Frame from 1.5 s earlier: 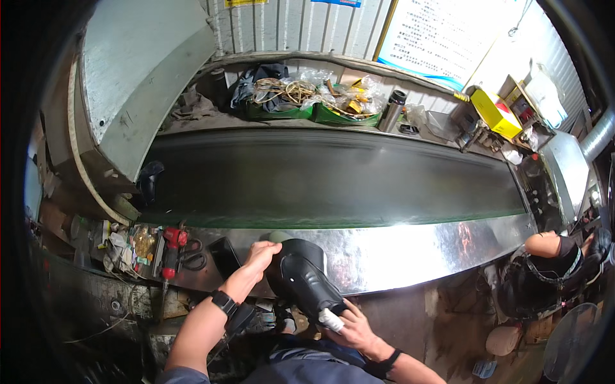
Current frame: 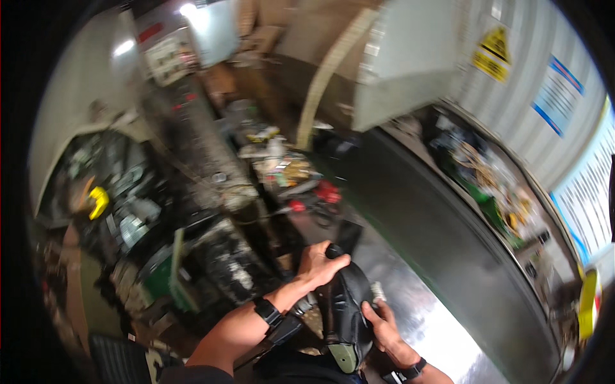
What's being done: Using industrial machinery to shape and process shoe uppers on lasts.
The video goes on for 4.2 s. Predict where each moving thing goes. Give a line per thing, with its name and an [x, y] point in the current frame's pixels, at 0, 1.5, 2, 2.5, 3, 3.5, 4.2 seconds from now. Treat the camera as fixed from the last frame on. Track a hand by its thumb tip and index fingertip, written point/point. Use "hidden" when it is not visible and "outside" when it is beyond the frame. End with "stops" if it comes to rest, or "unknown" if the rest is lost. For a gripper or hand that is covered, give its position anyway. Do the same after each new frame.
black leather shoe upper: [346, 302] [141, 246] [141, 246] [143, 244] [143, 240] [143, 240] [138, 246]
green shoe last: [343, 357] [152, 282] [149, 286] [155, 285] [154, 281] [154, 281] [140, 269]
left hand: [351, 258]/[333, 246] [140, 263]/[146, 257] [140, 260]/[146, 258] [140, 264]/[148, 262] [170, 318]/[174, 321] [139, 308]/[141, 310] [150, 274]/[123, 255]
right hand: [364, 304]/[376, 301] [162, 248]/[161, 247] [156, 241]/[156, 239] [164, 243]/[167, 246] [199, 251]/[206, 250] [207, 251]/[216, 245] [190, 269]/[195, 261]

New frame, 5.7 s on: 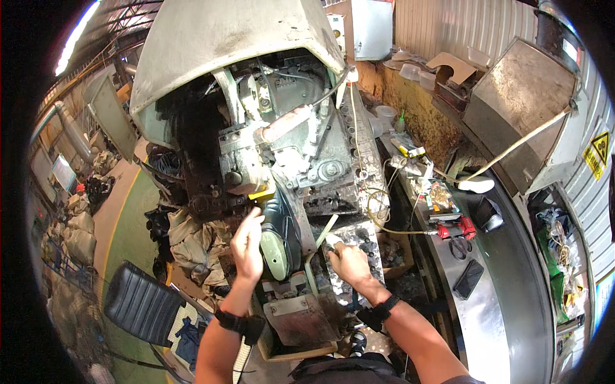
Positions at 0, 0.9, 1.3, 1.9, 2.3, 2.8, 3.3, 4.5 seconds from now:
black leather shoe upper: [280, 219] [280, 222] [277, 218] [275, 273] [378, 315] [509, 370] hidden hidden
green shoe last: [274, 254] [278, 255] [285, 249] [320, 329] [396, 367] hidden hidden hidden
black leather shoe upper: [487, 214] [487, 214] [487, 214] [487, 214] [487, 214] [487, 214] [487, 214] [487, 334]
green shoe last: [477, 185] [477, 185] [477, 185] [477, 185] [477, 185] [477, 185] [477, 185] [485, 208]
left hand: [255, 225]/[261, 216] [257, 226]/[274, 221] [250, 242]/[259, 233] [255, 249]/[252, 226] [365, 276]/[369, 258] [434, 327]/[434, 318] [442, 302]/[446, 293] [468, 221]/[471, 196]
right hand: [330, 253]/[337, 253] [302, 259]/[319, 241] [273, 270]/[294, 234] [315, 334]/[317, 290] [378, 377]/[417, 343] [519, 383]/[516, 381] [469, 348]/[470, 345] [499, 351]/[494, 350]

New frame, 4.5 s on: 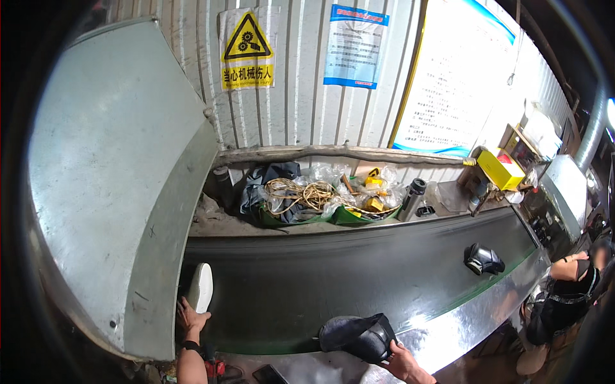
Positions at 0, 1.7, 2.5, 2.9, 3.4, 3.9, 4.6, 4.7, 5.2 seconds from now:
black leather shoe upper: [360, 338] [351, 369] [355, 383] outside outside hidden hidden hidden hidden
green shoe last: [200, 289] outside outside outside hidden hidden hidden hidden hidden
left hand: [208, 316]/[181, 296] [329, 338]/[324, 339] [340, 359]/[322, 360] [331, 378]/[320, 380] unknown
right hand: [393, 342]/[387, 342] outside/[392, 374] outside outside/[383, 373] outside unknown

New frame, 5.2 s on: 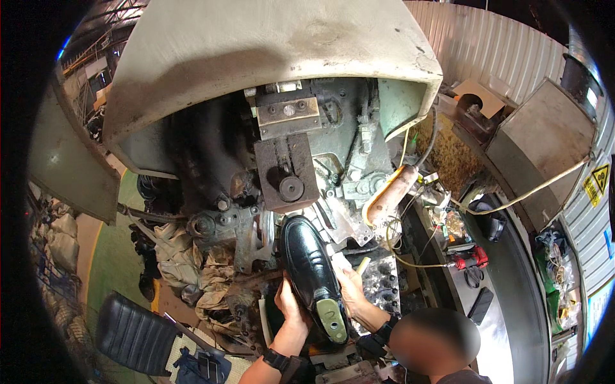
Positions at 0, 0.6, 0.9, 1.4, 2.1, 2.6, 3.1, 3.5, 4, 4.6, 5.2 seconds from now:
green shoe last: [332, 321] [332, 319] [332, 319] [332, 319] [322, 321] [326, 313] [329, 317] [332, 317] [332, 317] [324, 309] [319, 299]
left hand: [287, 272]/[300, 269] [240, 335]/[254, 339] [248, 333]/[249, 346] [269, 283]/[282, 281] [285, 287]/[308, 281] [289, 281]/[310, 276] [290, 279]/[306, 274] [247, 290]/[250, 289] [250, 335]/[254, 343] [325, 299]/[296, 275] [329, 300]/[295, 274]
right hand: [334, 264]/[329, 260] [384, 292]/[401, 284] [382, 293]/[400, 285] [342, 273]/[334, 279] [336, 277]/[340, 272] [337, 272]/[340, 267] [334, 269]/[335, 266] [357, 272]/[358, 271] [439, 293]/[439, 293] [363, 301]/[369, 296] [365, 298]/[371, 298]

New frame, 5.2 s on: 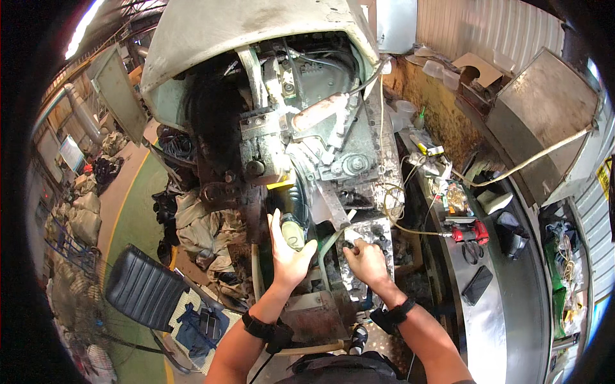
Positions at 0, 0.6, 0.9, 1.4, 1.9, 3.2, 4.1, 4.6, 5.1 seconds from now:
black leather shoe upper: [290, 204] [295, 207] [294, 205] [294, 205] [291, 204] [327, 295] hidden hidden hidden
green shoe last: [293, 235] [291, 236] [291, 236] [290, 236] [291, 236] [369, 353] outside stops
black leather shoe upper: [511, 235] [511, 235] [511, 235] [511, 235] [511, 235] [511, 235] [511, 235] [511, 235] [536, 330]
left hand: [307, 243]/[276, 212] [305, 242]/[273, 212] [311, 244]/[277, 214] [311, 244]/[277, 214] [313, 243]/[277, 213] [312, 268]/[313, 244] [431, 319]/[435, 309] [503, 298]/[506, 291] [527, 284]/[528, 279]
right hand: [346, 250]/[354, 253] [345, 249]/[355, 253] [346, 248]/[356, 252] [346, 249]/[354, 252] [346, 244]/[352, 248] [351, 376]/[380, 321] outside [469, 378]/[465, 382] outside/[486, 376]

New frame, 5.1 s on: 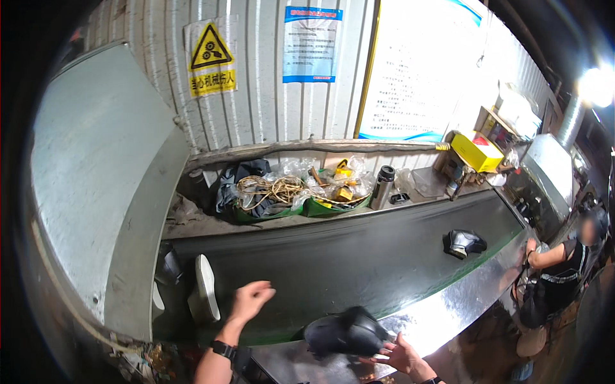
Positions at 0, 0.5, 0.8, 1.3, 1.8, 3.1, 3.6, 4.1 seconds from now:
black leather shoe upper: [346, 333] [363, 325] [371, 322] [383, 350] [333, 352] outside hidden hidden
green shoe last: [204, 289] [214, 292] [285, 336] [344, 357] outside outside hidden hidden
left hand: [273, 295]/[267, 283] [227, 324]/[204, 299] [300, 367]/[299, 352] [334, 350]/[344, 349] [312, 324]/[307, 325] outside unknown
right hand: [401, 336]/[386, 339] [400, 339]/[393, 335] [411, 331]/[402, 329] [418, 358]/[418, 342] outside/[380, 362] outside unknown

